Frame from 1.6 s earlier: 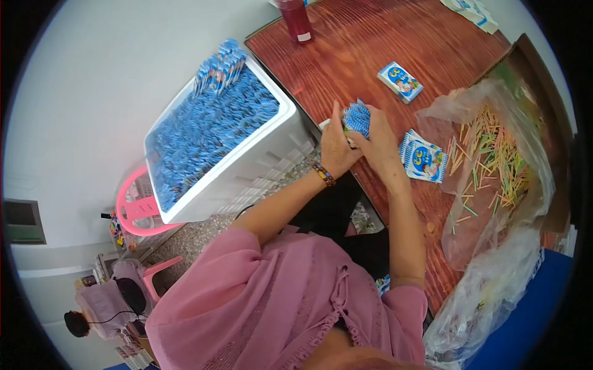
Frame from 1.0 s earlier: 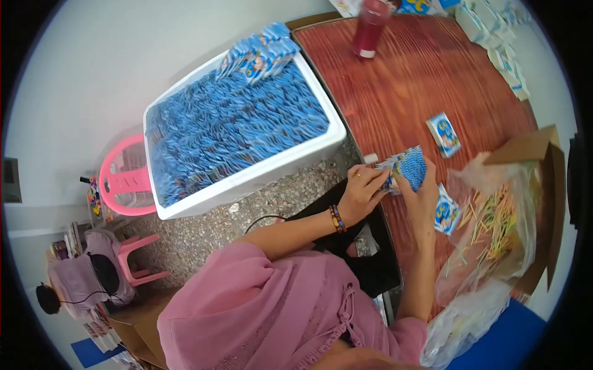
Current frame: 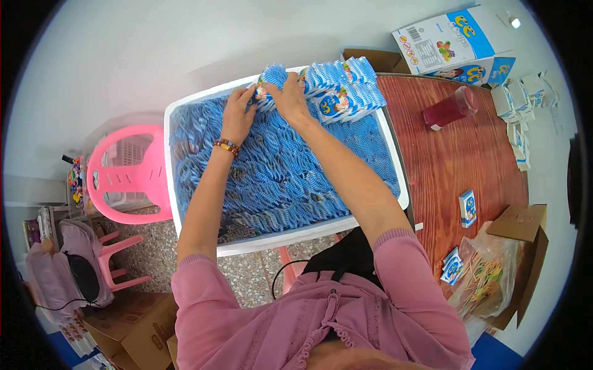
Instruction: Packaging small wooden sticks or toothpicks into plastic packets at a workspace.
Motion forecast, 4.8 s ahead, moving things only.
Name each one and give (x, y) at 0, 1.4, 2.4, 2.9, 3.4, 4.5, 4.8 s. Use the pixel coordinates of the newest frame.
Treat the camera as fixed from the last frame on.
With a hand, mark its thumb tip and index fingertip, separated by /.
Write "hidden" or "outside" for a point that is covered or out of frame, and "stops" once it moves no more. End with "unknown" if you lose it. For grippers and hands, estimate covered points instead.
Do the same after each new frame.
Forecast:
bundle of blue and white packets: (271, 85) (286, 85) (320, 99) stops
left hand: (254, 106)/(254, 85) (279, 101)/(273, 74) (450, 248)/(450, 244) (436, 264)/(443, 259) (460, 260)/(458, 260) (461, 262)/(460, 261) (453, 267)/(453, 266)
right hand: (262, 86)/(287, 77) (322, 127)/(322, 104) (452, 271)/(462, 268) (458, 272)/(459, 272) (459, 271)/(459, 268) (458, 276)/(458, 272) (452, 280)/(453, 274)

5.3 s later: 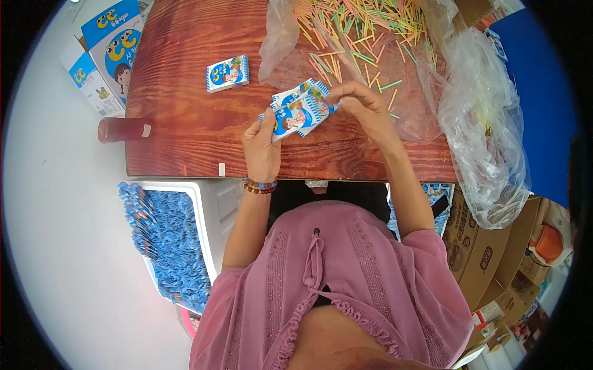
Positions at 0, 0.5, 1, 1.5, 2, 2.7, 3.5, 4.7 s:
blue and white packet: (293, 117) (304, 119) (282, 117) (275, 142) stops
left hand: (268, 112)/(280, 112) (277, 115)/(288, 110) (263, 114)/(273, 114) (252, 143)/(263, 145) (254, 143)/(263, 146) (257, 142)/(264, 143) (261, 141)/(267, 143) (258, 140)/(265, 137)
right hand: (339, 104)/(331, 98) (314, 138)/(301, 122) (341, 98)/(330, 95) (392, 6)/(397, 8) (387, 8)/(389, 6) (379, 24)/(379, 6) (374, 13)/(379, 9) (383, 45)/(380, 42)

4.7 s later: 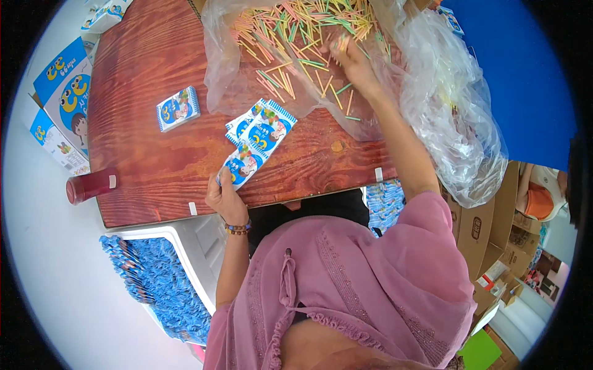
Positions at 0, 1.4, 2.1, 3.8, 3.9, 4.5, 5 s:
blue and white packet: (241, 166) (256, 125) (215, 126) (188, 131) stops
blue and white packet: (269, 128) (269, 128) (269, 128) (272, 128) (272, 126) (263, 124) (252, 135)
bunch of colored sticks: (343, 43) (289, 99) hidden hidden hidden hidden hidden
left hand: (223, 171)/(229, 167) (231, 128)/(243, 123) (211, 138)/(217, 121) (265, 132)/(240, 120) (266, 133)/(242, 121) (253, 128)/(242, 127) (228, 134)/(239, 131)
right hand: (334, 47)/(331, 43) (292, 92)/(276, 84) (229, 129)/(223, 95) (290, 115)/(297, 104) (290, 115)/(297, 106) (287, 113)/(288, 109) (285, 130)/(279, 125)

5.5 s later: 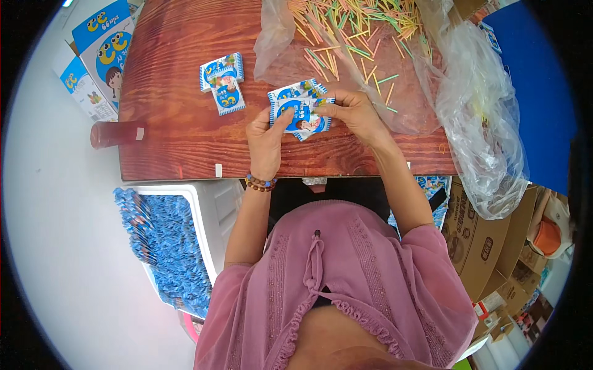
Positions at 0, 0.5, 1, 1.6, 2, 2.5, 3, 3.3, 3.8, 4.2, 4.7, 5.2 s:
blue and white packet: (301, 115) (302, 116) (298, 117) (304, 114) (303, 111) (280, 146) (280, 146) (280, 145) (281, 143) (280, 142) (282, 141) (274, 137)
left hand: (288, 112)/(291, 105) (292, 116)/(293, 108) (288, 115)/(290, 110) (278, 110)/(289, 111) (278, 111)/(290, 110) (258, 144)/(266, 148) (259, 148)/(265, 153) (257, 145)/(265, 151) (258, 144)/(264, 148) (260, 144)/(265, 148) (262, 143)/(267, 147) (250, 139)/(260, 135)
right hand: (319, 106)/(315, 106) (315, 108)/(313, 106) (315, 112)/(310, 109) (318, 129)/(312, 114) (317, 124)/(310, 120) (386, 8)/(386, 4) outside (381, 5)/(385, 6) (381, 2)/outside (382, 27)/(376, 27) (380, 32)/(377, 28) (385, 30)/(382, 27)

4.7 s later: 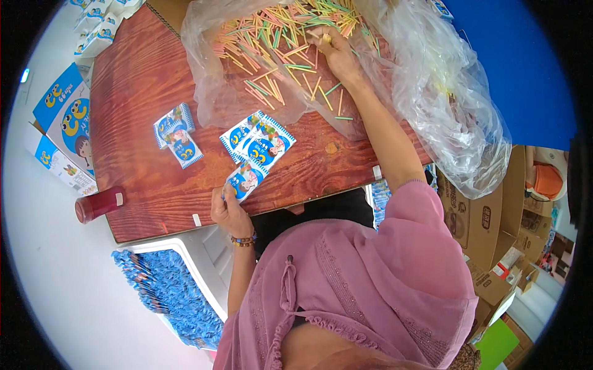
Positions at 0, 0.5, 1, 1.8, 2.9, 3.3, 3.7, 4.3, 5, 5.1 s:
blue and white packet: (245, 180) (235, 179) (236, 178) (237, 138) (236, 145) (238, 146) (221, 141) (196, 162) (187, 151) (187, 151)
bunch of yellow sticks: (326, 39) (331, 35) (318, 44) (261, 106) hidden hidden hidden hidden hidden hidden
green stick: hidden hidden hidden (321, 99) (299, 93) (226, 146) hidden hidden hidden hidden
left hand: (227, 187)/(233, 189) (215, 186)/(223, 180) (219, 184)/(225, 177) (215, 146)/(225, 139) (218, 152)/(226, 142) (218, 152)/(227, 142) (208, 156)/(213, 142) (193, 166)/(192, 160) (215, 164)/(200, 159) (240, 160)/(222, 155)
right hand: (316, 38)/(313, 34) (320, 35)/(316, 32) (315, 46)/(313, 42) (268, 93)/(249, 81) (310, 84)/(305, 77) (255, 125)/(247, 120) (234, 144)/(230, 138) (197, 152)/(204, 151) (219, 131)/(218, 121) (249, 126)/(247, 115)

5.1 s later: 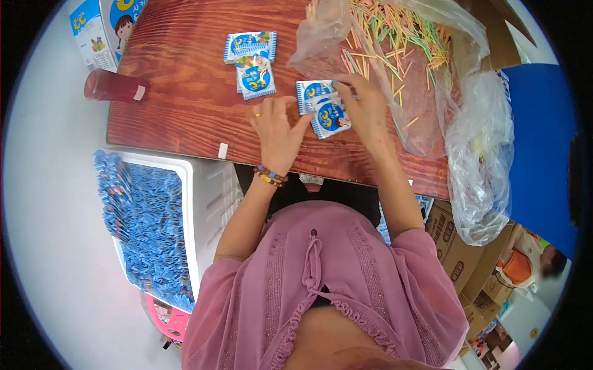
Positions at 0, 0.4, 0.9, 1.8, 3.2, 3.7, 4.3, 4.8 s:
blue and white packet: (332, 117) (331, 105) (327, 101) (318, 105) (337, 117) (298, 136) stops
left hand: (306, 114)/(293, 99) (317, 105)/(306, 102) (309, 94)/(305, 90) (304, 99)/(307, 94) (306, 106)/(317, 109) (276, 129)/(282, 134) (279, 135)/(283, 136) (279, 134)/(284, 134)
right hand: (336, 89)/(337, 78) (352, 104)/(357, 92) (355, 94)/(354, 87) (337, 109)/(334, 107) (351, 133)/(347, 123) (422, 45)/(426, 36) (401, 17)/(411, 11) (415, 44)/(414, 28)

